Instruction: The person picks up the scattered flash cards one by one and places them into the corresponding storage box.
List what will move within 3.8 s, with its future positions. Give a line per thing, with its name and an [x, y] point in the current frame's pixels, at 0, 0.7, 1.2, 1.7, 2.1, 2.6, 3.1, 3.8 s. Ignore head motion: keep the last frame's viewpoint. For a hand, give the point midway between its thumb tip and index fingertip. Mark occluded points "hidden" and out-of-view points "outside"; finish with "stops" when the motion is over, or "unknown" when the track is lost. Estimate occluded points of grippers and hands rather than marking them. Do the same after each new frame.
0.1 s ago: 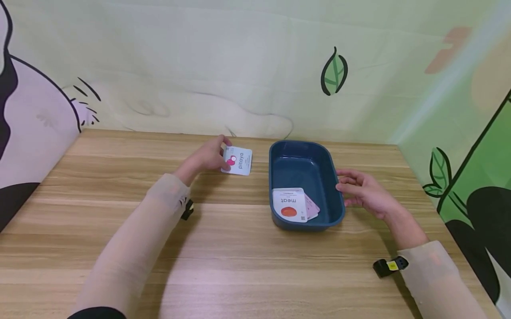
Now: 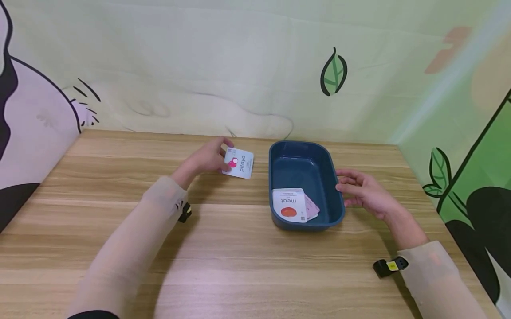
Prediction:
light blue pitaya flash card: [238, 163] [240, 163] [245, 159] [258, 161] [272, 170] [291, 188] [293, 195] [297, 207]
left hand: [231, 158] [234, 157] [236, 154] [248, 156] [261, 164] [282, 178] [288, 186] [288, 191]

